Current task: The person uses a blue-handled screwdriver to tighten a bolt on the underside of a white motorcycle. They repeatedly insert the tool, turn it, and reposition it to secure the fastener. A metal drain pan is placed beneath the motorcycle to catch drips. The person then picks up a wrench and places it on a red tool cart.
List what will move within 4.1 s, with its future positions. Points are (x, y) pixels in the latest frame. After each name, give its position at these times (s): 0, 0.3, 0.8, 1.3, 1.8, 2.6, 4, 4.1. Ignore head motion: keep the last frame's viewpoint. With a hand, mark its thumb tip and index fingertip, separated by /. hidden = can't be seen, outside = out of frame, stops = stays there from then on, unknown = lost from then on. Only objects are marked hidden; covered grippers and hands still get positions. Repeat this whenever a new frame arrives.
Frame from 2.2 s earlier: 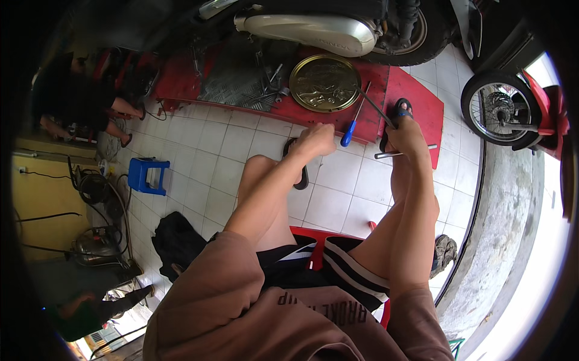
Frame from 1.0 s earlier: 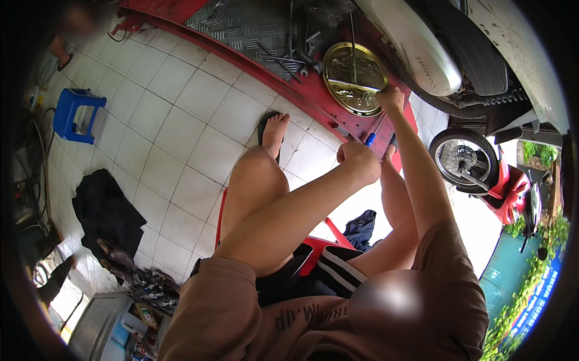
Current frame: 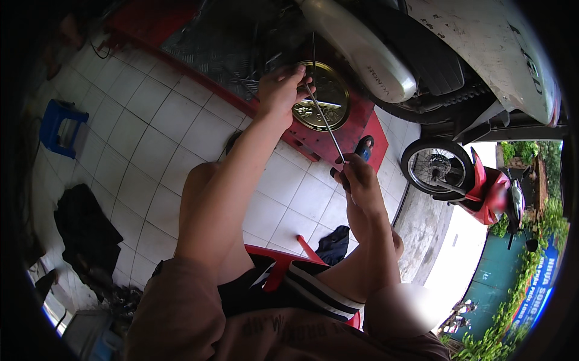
blue-handled screwdriver: (334, 138) (335, 136) (335, 152) (351, 121) (364, 100) (319, 60) (329, 54) (330, 54)
left hand: (302, 67)/(306, 68) (307, 69)/(311, 69) (317, 70)/(319, 67) (365, 50)/(358, 28) (373, 30)/(365, 18) (290, 79)/(305, 120) (324, 86)/(308, 77) (315, 79)/(309, 84)
right hand: (347, 165)/(339, 163) (347, 164)/(338, 160) (339, 175)/(329, 172) (345, 140)/(335, 133) (356, 94)/(344, 90) (331, 57)/(316, 48) (343, 60)/(322, 53) (344, 60)/(324, 53)

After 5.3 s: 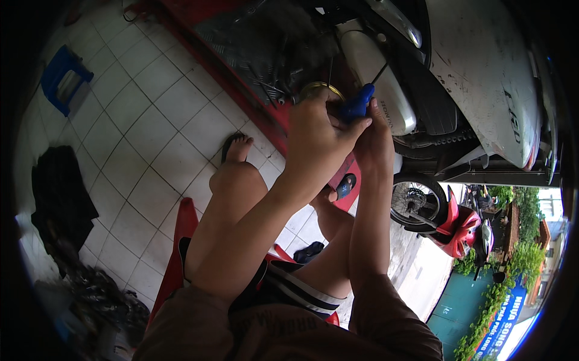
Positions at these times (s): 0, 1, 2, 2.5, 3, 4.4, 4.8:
blue-handled screwdriver: (369, 88) (362, 84) (368, 86) (363, 85) (360, 81) (372, 88) (366, 94)
left hand: (357, 114)/(350, 108) (353, 114)/(345, 92) (341, 98)/(349, 132) (343, 117)/(337, 94) (336, 92)/(345, 118) (350, 102)/(356, 128) (357, 127)/(346, 117)
right hand: (377, 98)/(358, 91) (372, 93)/(353, 89) (375, 95)/(359, 83) (367, 87)/(347, 91) (366, 89)/(346, 83) (380, 95)/(360, 87) (370, 90)/(354, 93)

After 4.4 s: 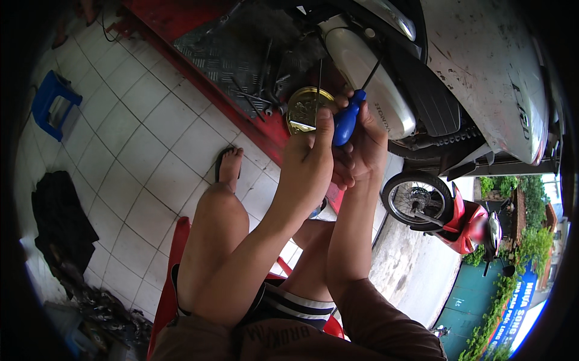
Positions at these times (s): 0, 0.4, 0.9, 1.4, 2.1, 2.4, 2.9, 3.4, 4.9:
blue-handled screwdriver: (360, 94) (354, 100) (357, 93) (359, 91) (358, 94) (368, 94) (361, 93) (422, 182) (362, 186)
left hand: (334, 114)/(345, 143) (345, 141)/(333, 131) (342, 122)/(352, 148) (339, 131)/(334, 106) (343, 138)/(347, 117) (367, 125)/(352, 121) (352, 108)/(343, 148) (309, 114)/(318, 132) (308, 125)/(308, 125)
right hand: (370, 101)/(346, 94) (359, 95)/(342, 100) (374, 97)/(350, 86) (369, 93)/(350, 92) (372, 95)/(348, 94) (378, 97)/(356, 94) (369, 95)/(349, 86) (415, 193)/(405, 184) (370, 198)/(364, 194)

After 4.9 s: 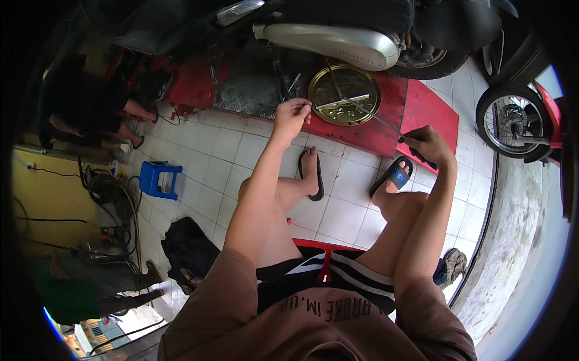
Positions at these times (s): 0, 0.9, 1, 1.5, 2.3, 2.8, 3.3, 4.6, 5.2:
blue-handled screwdriver: (394, 132) (360, 117) (360, 118) (351, 116) (356, 99) (375, 100) (389, 94) (337, 96) (329, 89)
left hand: (308, 107)/(311, 107) (295, 81)/(302, 84) (297, 80)/(303, 84) (297, 71)/(301, 72) (350, 30)/(340, 23) (367, 31)/(353, 22) (365, 27)/(355, 28) (321, 154)/(318, 141) (309, 153)/(330, 160)
right hand: (408, 141)/(404, 140) (381, 130)/(375, 131) (381, 131)/(376, 132) (375, 140)/(372, 136) (349, 116)/(347, 109) (366, 118)/(363, 109) (392, 102)/(368, 100) (326, 100)/(318, 104) (328, 92)/(314, 99)

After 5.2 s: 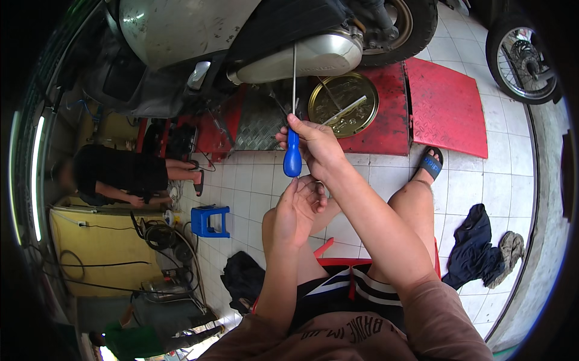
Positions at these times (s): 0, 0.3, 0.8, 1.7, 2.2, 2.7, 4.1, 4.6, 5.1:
left hand: (292, 178)/(316, 179) (279, 170)/(300, 169) (281, 165)/(298, 168) (292, 163)/(274, 159) (295, 162)/(284, 159) (274, 159)/(300, 162) (275, 160)/(283, 162) (291, 162)/(309, 166) (294, 158)/(285, 165)
right hand: (291, 116)/(286, 126) (292, 113)/(285, 125) (291, 116)/(278, 130) (285, 127)/(287, 126) (284, 125)/(286, 126) (288, 119)/(285, 121) (288, 121)/(288, 132) (289, 114)/(277, 125) (291, 113)/(291, 128)

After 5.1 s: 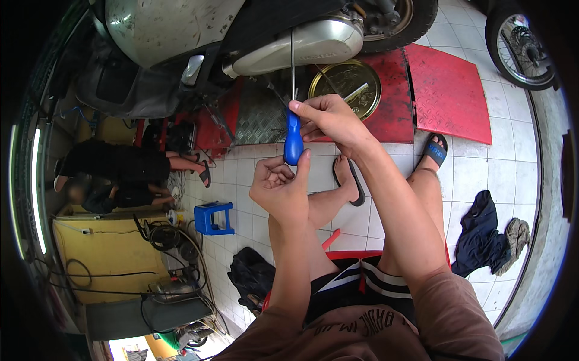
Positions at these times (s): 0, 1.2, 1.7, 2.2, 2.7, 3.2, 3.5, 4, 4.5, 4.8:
blue-handled screwdriver: (293, 100) (298, 101) (289, 101) (301, 99) (298, 100) (320, 99) (397, 108) (408, 105) (404, 109) (403, 111)
left hand: (300, 151)/(290, 158) (309, 154)/(297, 153) (277, 150)/(293, 158) (299, 148)/(317, 150) (287, 144)/(310, 153) (327, 148)/(322, 157) (339, 126)/(339, 124) (356, 120)/(359, 115) (346, 108)/(348, 106) (355, 120)/(358, 117)
right hand: (294, 103)/(294, 119) (291, 106)/(295, 120) (293, 96)/(280, 114) (295, 103)/(302, 115) (296, 98)/(290, 114) (320, 102)/(319, 113) (408, 114)/(406, 111) (419, 113)/(419, 117) (416, 116)/(417, 121) (414, 117)/(416, 122)

